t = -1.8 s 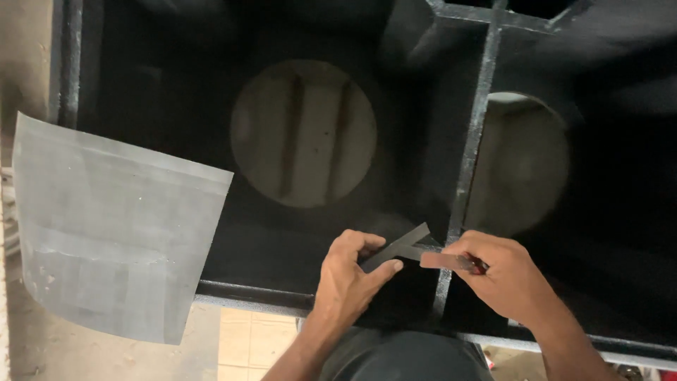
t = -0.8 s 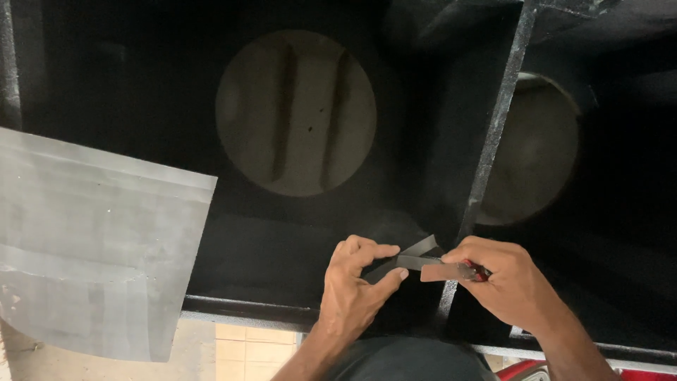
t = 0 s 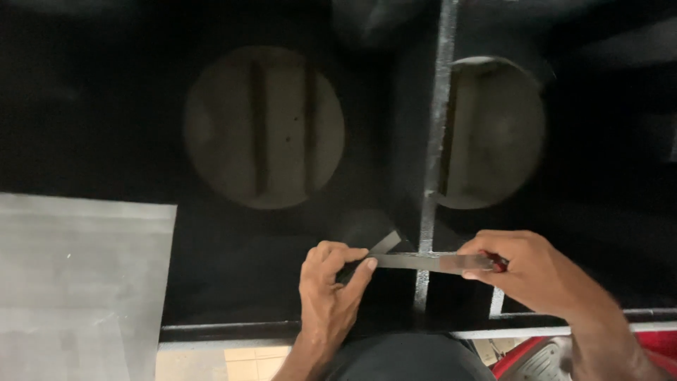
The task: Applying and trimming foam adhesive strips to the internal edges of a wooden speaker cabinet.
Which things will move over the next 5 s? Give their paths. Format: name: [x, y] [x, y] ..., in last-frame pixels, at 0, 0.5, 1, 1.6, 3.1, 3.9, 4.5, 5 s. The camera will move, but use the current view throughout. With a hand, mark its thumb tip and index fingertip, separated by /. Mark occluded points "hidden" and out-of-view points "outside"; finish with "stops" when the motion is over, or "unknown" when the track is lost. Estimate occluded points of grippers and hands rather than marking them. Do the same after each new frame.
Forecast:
red utility knife: [481, 262] [503, 254] [501, 253] [497, 252] [401, 312] [393, 308] [387, 302] [420, 336]
long grey foam strip: [421, 261] [437, 259] [435, 258] [435, 259] [422, 261] [425, 261] [425, 268] [430, 278]
left hand: [372, 260]/[366, 257] [375, 260]/[371, 257] [376, 261]/[371, 256] [373, 260]/[366, 258] [361, 265]/[357, 256] [360, 262]/[356, 255] [358, 265]/[356, 258] [358, 274]/[364, 268]
right hand: [467, 273]/[458, 269] [486, 261]/[489, 272] [486, 260]/[482, 264] [484, 260]/[483, 260] [399, 338]/[402, 295] [399, 329]/[394, 297] [398, 324]/[388, 296] [416, 355]/[424, 312]

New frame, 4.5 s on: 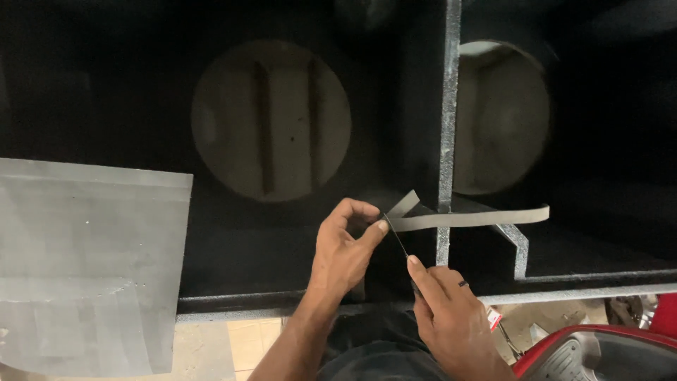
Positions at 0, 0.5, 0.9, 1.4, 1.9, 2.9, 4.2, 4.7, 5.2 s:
red utility knife: [411, 267] [448, 299] [456, 229] [455, 231] [439, 223] [432, 224] [430, 224] [550, 205] [541, 199]
long grey foam strip: [453, 220] [459, 228] [444, 233] [442, 234] [431, 223] [425, 222] [446, 219] [466, 217] [476, 215]
small grey foam offcut: hidden [410, 205] [410, 205] [402, 219] [348, 274] hidden hidden hidden hidden
left hand: [382, 223]/[379, 217] [383, 231]/[390, 224] [391, 214]/[392, 201] [388, 218]/[391, 222] [340, 253]/[346, 243] [395, 236]/[391, 213] [400, 223]/[394, 216] [429, 230]/[421, 215] [457, 211]/[455, 212]
right hand: [424, 290]/[413, 259] [446, 319]/[450, 275] [446, 237]/[454, 230] [446, 238]/[454, 236] [437, 230]/[439, 224] [435, 228]/[435, 227] [431, 227]/[432, 224] [527, 222]/[532, 209] [531, 223]/[547, 223]

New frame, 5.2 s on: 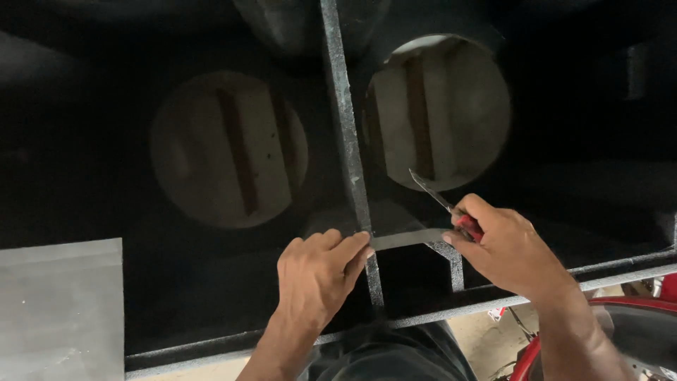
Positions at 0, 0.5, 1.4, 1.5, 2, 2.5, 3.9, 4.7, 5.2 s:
red utility knife: [456, 214] [463, 210] [569, 263] [549, 273] [489, 328] [455, 378] [432, 278] [474, 334] [506, 270]
long grey foam strip: [391, 240] [398, 239] [376, 241] [376, 241] [376, 241] [382, 245] [384, 247] [386, 253] [386, 253]
medium grey foam strip: hidden hidden hidden hidden hidden hidden hidden [517, 227] [467, 265]
left hand: [365, 243]/[363, 244] [385, 243]/[384, 240] [300, 364]/[304, 332] [281, 380]/[285, 350] [264, 374]/[267, 353] [329, 264]/[324, 257] [457, 244]/[460, 225] [472, 233]/[488, 222] [451, 240]/[458, 225]
right hand: [449, 239]/[464, 239] [449, 234]/[464, 232] [535, 288]/[537, 267] [526, 294]/[524, 250] [468, 349]/[473, 342] outside/[454, 366] [431, 305]/[438, 274] [446, 337]/[474, 305] [491, 290]/[497, 276]

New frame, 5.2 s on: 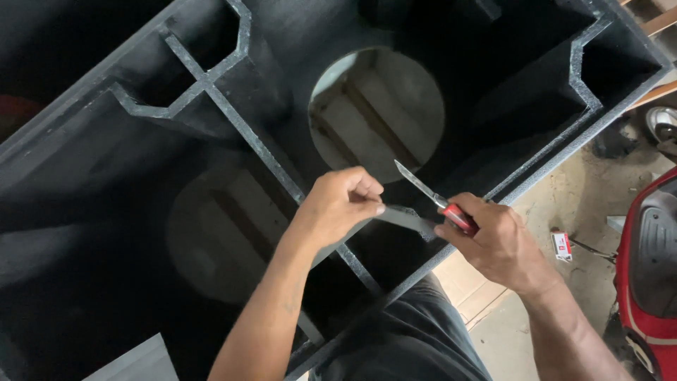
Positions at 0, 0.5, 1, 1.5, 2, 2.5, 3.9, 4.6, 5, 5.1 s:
red utility knife: [446, 207] [434, 202] [434, 203] [433, 201] [436, 196] [449, 245] [398, 268] [390, 263] [384, 251] [384, 253]
medium grey foam strip: [410, 220] [414, 218] [416, 214] [416, 214] [420, 215] [426, 203] [416, 205] [415, 211] [417, 216] [417, 216]
left hand: [379, 208]/[384, 194] [379, 212]/[377, 201] [380, 211]/[376, 205] [379, 210]/[376, 204] [392, 216]/[383, 205] [380, 211]/[376, 198] [373, 211]/[371, 210] [368, 211]/[370, 216] stops
right hand: [444, 230]/[444, 216] [434, 228]/[442, 217] [432, 228]/[443, 215] [431, 227]/[440, 212] [433, 220]/[442, 210] [448, 274]/[454, 246] [397, 287]/[400, 253] [386, 288]/[393, 248] [380, 273]/[386, 236] [381, 274]/[387, 237]

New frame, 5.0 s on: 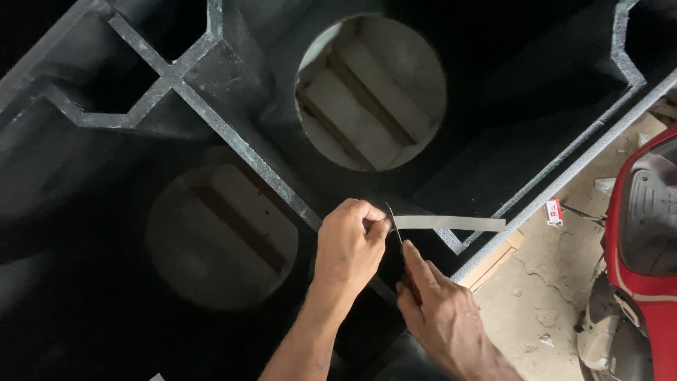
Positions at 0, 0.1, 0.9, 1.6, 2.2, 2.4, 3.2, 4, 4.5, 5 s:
red utility knife: [405, 261] [405, 262] [444, 282] [417, 203] [423, 202] [424, 202] [396, 201] [564, 229] [589, 289] [530, 188]
medium grey foam strip: [444, 222] [445, 223] [449, 223] [414, 221] [413, 218] [417, 218] [481, 222] [437, 232] stops
left hand: [382, 220]/[384, 224] [382, 220]/[383, 223] [380, 217]/[379, 213] [388, 237]/[383, 225] [382, 215]/[384, 210] [392, 234]/[391, 220] [317, 251]/[336, 257] [383, 224]/[367, 237] unknown
right hand: [403, 287]/[407, 243] [404, 287]/[407, 244] [434, 308]/[437, 280] [412, 232]/[422, 219] [414, 232]/[425, 218] [415, 231]/[426, 216] [395, 225]/[413, 229] [527, 248]/[532, 225] [559, 294]/[561, 270] [541, 205]/[508, 174]

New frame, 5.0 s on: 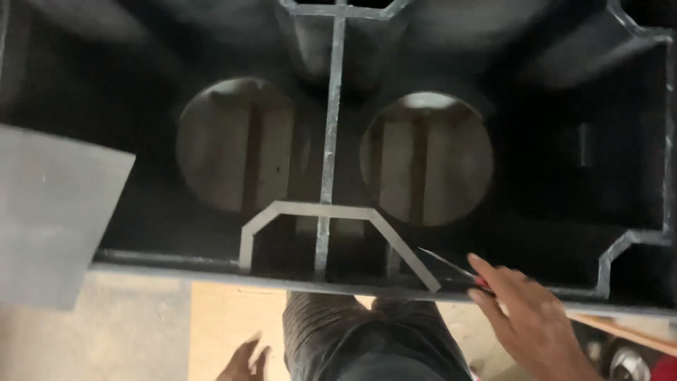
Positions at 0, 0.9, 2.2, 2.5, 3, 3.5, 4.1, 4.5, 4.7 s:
red utility knife: [479, 280] [439, 248] [439, 245] [458, 240] [455, 238] [427, 220] [414, 228] stops
short grey foam strip: hidden hidden hidden hidden [424, 284] [410, 257] [402, 262] stops
left hand: [266, 348]/[259, 333] outside [427, 275]/[427, 280] [432, 278]/[431, 284] [434, 302]/[438, 303] [376, 354]/[374, 337] [392, 337]/[383, 343] [409, 280]/[393, 287] [410, 280]/[393, 286]
right hand: [476, 297]/[474, 261] [446, 257]/[437, 242] [448, 251]/[432, 237] [467, 249]/[451, 233] [452, 268]/[461, 260] [419, 250]/[418, 237] [408, 255]/[411, 243] [408, 256]/[415, 245] [408, 250]/[403, 239]

